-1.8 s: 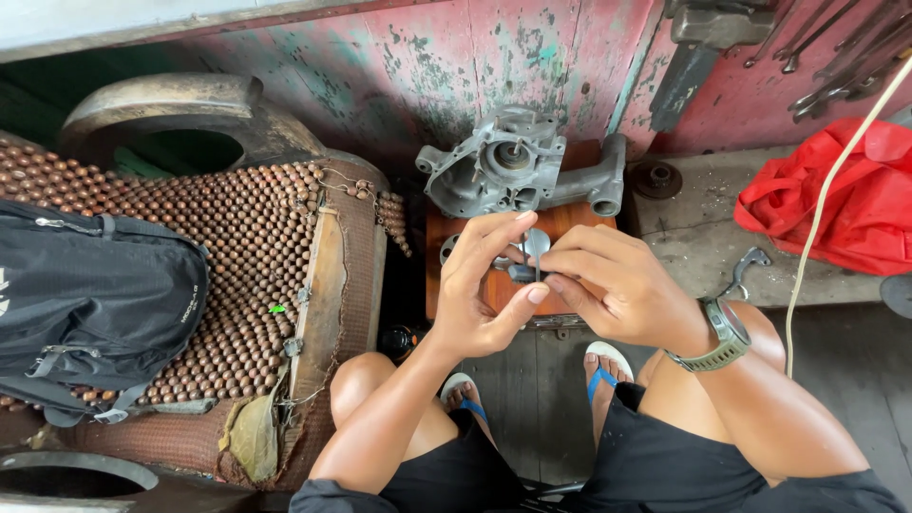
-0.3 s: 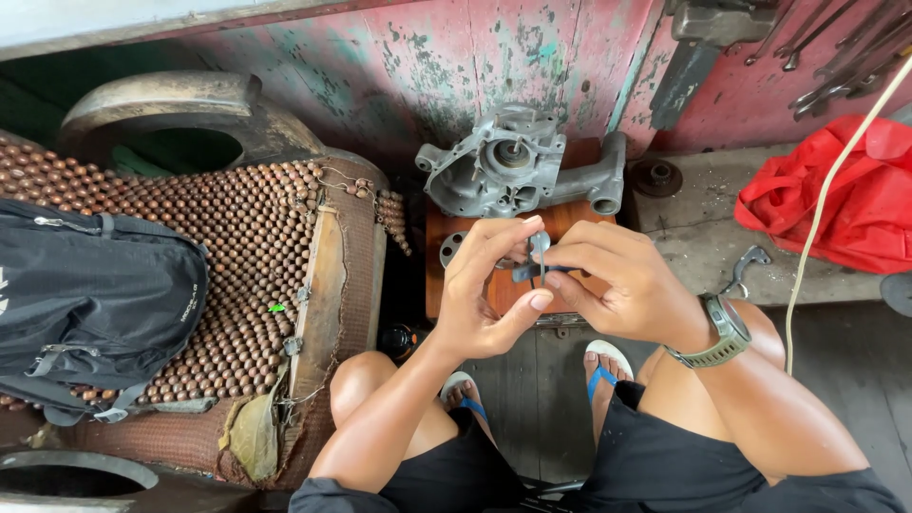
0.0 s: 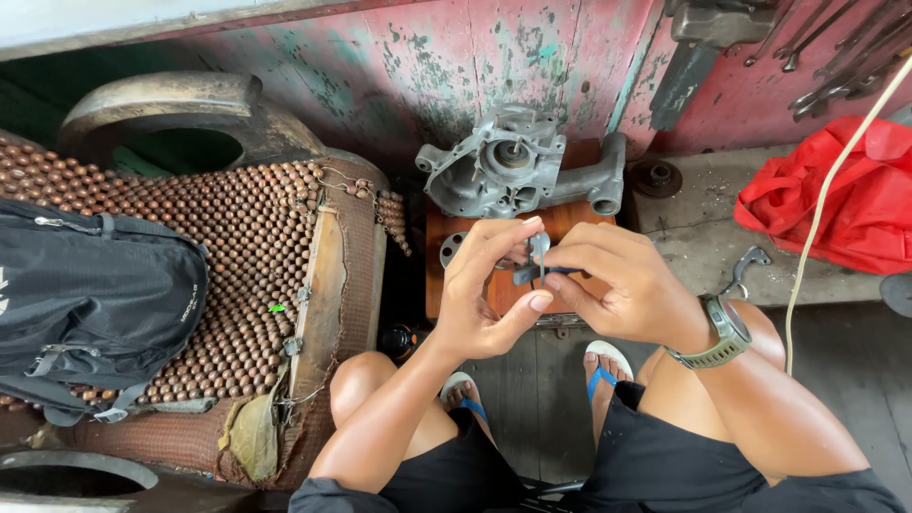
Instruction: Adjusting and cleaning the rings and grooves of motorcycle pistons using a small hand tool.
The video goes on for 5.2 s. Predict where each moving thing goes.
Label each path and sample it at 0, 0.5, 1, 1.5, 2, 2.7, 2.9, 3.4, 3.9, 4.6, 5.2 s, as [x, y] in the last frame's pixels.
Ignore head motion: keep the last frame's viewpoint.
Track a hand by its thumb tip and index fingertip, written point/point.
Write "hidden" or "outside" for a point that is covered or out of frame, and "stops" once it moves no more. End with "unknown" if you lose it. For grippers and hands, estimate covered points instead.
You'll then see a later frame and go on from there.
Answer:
blue-handled tool with dark abrasive tip: [539, 271] [545, 262] [549, 260] [552, 255] [553, 254] [555, 254] [558, 249] [557, 250] [556, 248] [553, 246] [548, 244]
left hand: [547, 292]/[533, 223] [546, 291]/[531, 218] [548, 294]/[536, 219] [548, 293]/[536, 222] [548, 294]/[537, 222] [549, 293]/[536, 221] [551, 294]/[539, 225] [547, 289]/[532, 215] [542, 282]/[532, 215] [533, 278]/[532, 229] [529, 271]/[537, 230]
right hand: [549, 274]/[540, 267] [547, 267]/[539, 254] [549, 262]/[541, 254] [552, 258]/[546, 246] [550, 257]/[545, 247] [552, 253]/[547, 245] [558, 249]/[555, 240] stops

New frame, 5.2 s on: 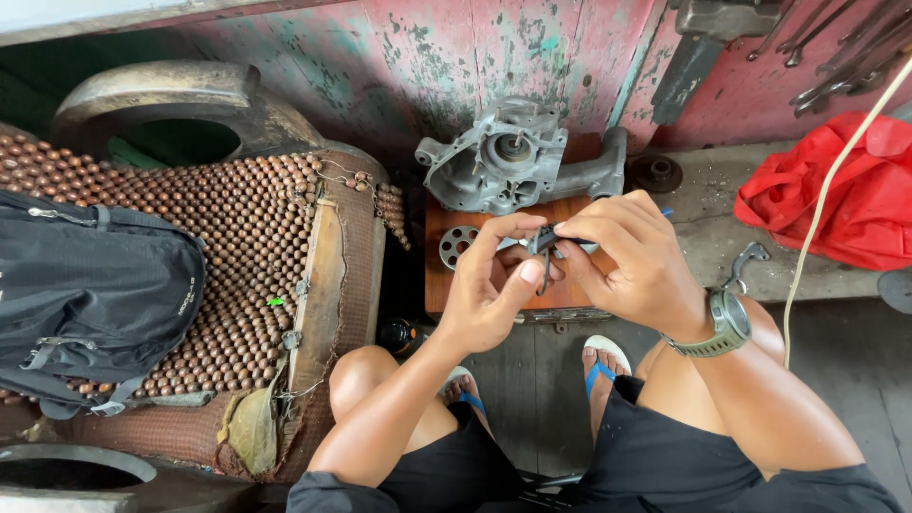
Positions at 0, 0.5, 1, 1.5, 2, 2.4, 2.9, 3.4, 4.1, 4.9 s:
left hand: [533, 265]/[541, 223] [523, 257]/[539, 218] [518, 252]/[539, 226] [526, 256]/[550, 229] [512, 249]/[542, 223] [512, 248]/[546, 226] [514, 254]/[539, 233] [517, 254]/[543, 229] [525, 259]/[544, 221] [510, 254]/[536, 222]

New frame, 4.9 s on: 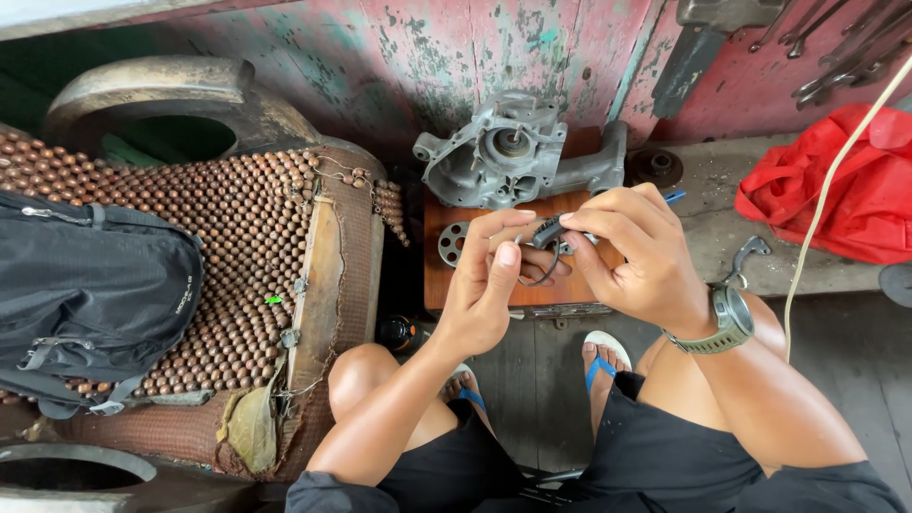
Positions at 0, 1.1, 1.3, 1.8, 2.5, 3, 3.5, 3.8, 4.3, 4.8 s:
blue-handled tool with dark abrasive tip: [553, 231] [559, 226] [562, 225] [558, 233] [553, 242] [555, 243] [550, 253] [548, 249] [549, 254] [549, 256]
right hand: [569, 227]/[563, 222] [574, 228]/[566, 219] [574, 227]/[564, 217] [577, 234]/[566, 221] [573, 239]/[559, 226] [559, 248]/[546, 227] [563, 255]/[545, 239] [560, 249]/[544, 235] [563, 251]/[545, 238] [566, 255]/[542, 244]

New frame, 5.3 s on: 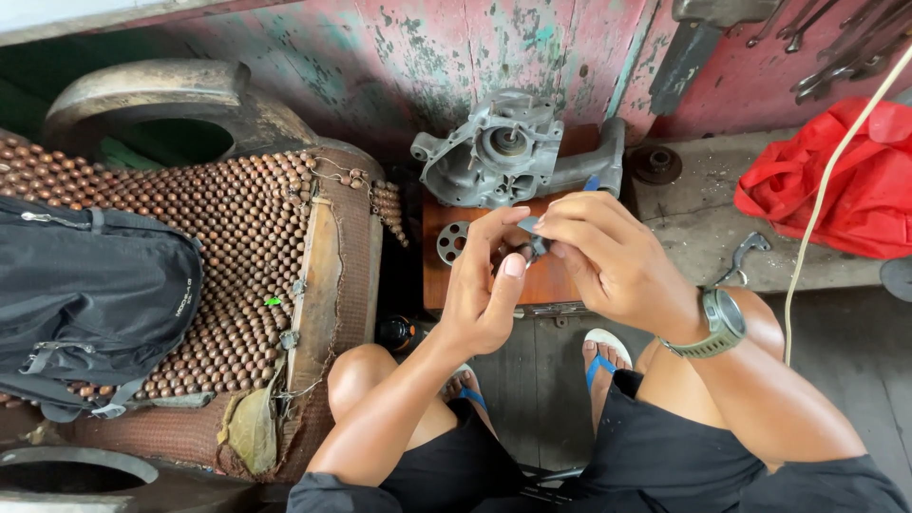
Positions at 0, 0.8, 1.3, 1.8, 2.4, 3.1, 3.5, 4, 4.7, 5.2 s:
thin metal piston ring: [514, 256] [512, 262] [509, 263] [510, 264] [512, 267] [508, 273] [507, 276] [503, 269] [510, 265] [512, 265]
left hand: [510, 255]/[526, 210] [507, 264]/[524, 216] [498, 265]/[518, 215] [508, 267]/[517, 216] [512, 266]/[521, 216] [517, 271]/[518, 216] [534, 282]/[516, 219] [514, 266]/[512, 216] [521, 264]/[534, 236] [523, 262]/[540, 247]
right hand: [561, 239]/[538, 230] [555, 262]/[534, 250] [556, 255]/[537, 246] [556, 257]/[536, 245] [558, 259]/[538, 246] [558, 254]/[538, 242] [555, 250]/[541, 238] [552, 257]/[531, 247] [554, 248]/[540, 232] [555, 252]/[539, 240]

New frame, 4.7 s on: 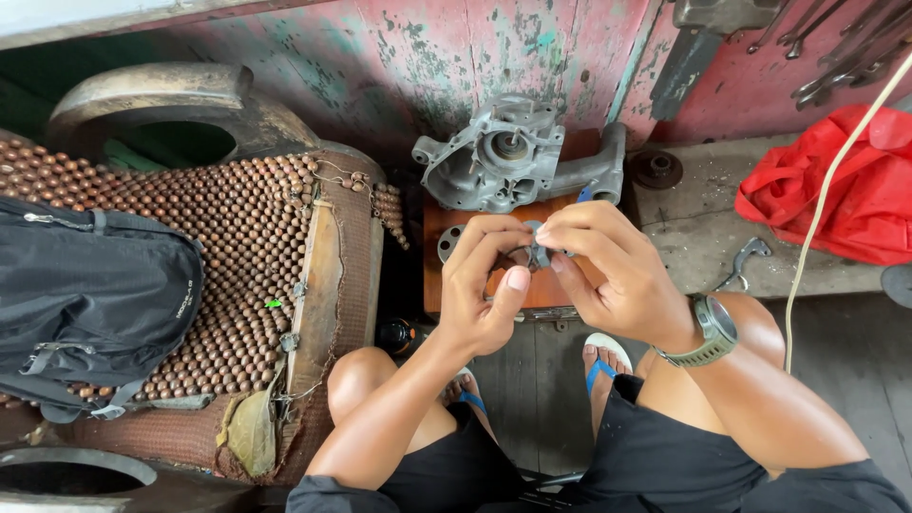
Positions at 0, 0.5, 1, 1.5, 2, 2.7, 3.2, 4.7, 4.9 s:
left hand: [521, 268]/[534, 241] [523, 266]/[540, 252] [524, 263]/[541, 241] [526, 265]/[548, 249] [516, 268]/[544, 257] [527, 267]/[540, 238] [517, 263]/[548, 239] stops

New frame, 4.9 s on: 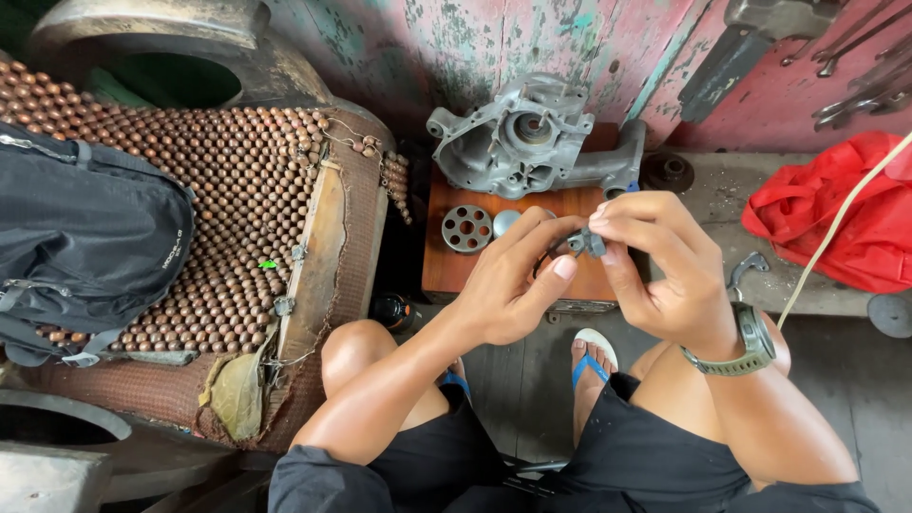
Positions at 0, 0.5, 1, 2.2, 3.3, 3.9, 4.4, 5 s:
thin metal piston ring: [561, 249] [562, 247] [560, 244] [565, 245] [583, 260] [565, 232] [574, 225] [584, 235]
blue-handled tool with dark abrasive tip: [590, 242] [589, 237] [588, 233] [589, 233] [606, 240] [604, 228] [617, 222] [632, 233]
left hand: [568, 262]/[587, 223] [565, 257]/[586, 219] [559, 253]/[582, 215] [558, 254]/[583, 218] [577, 269]/[577, 204] [506, 226]/[510, 151] [478, 233]/[488, 139] [481, 236]/[511, 86]
right hand: [608, 239]/[596, 226] [610, 231]/[597, 221] [611, 224]/[599, 214] [609, 226]/[596, 212] [595, 236]/[605, 224] [594, 221]/[605, 219] [602, 213]/[617, 215] [627, 233]/[637, 220]

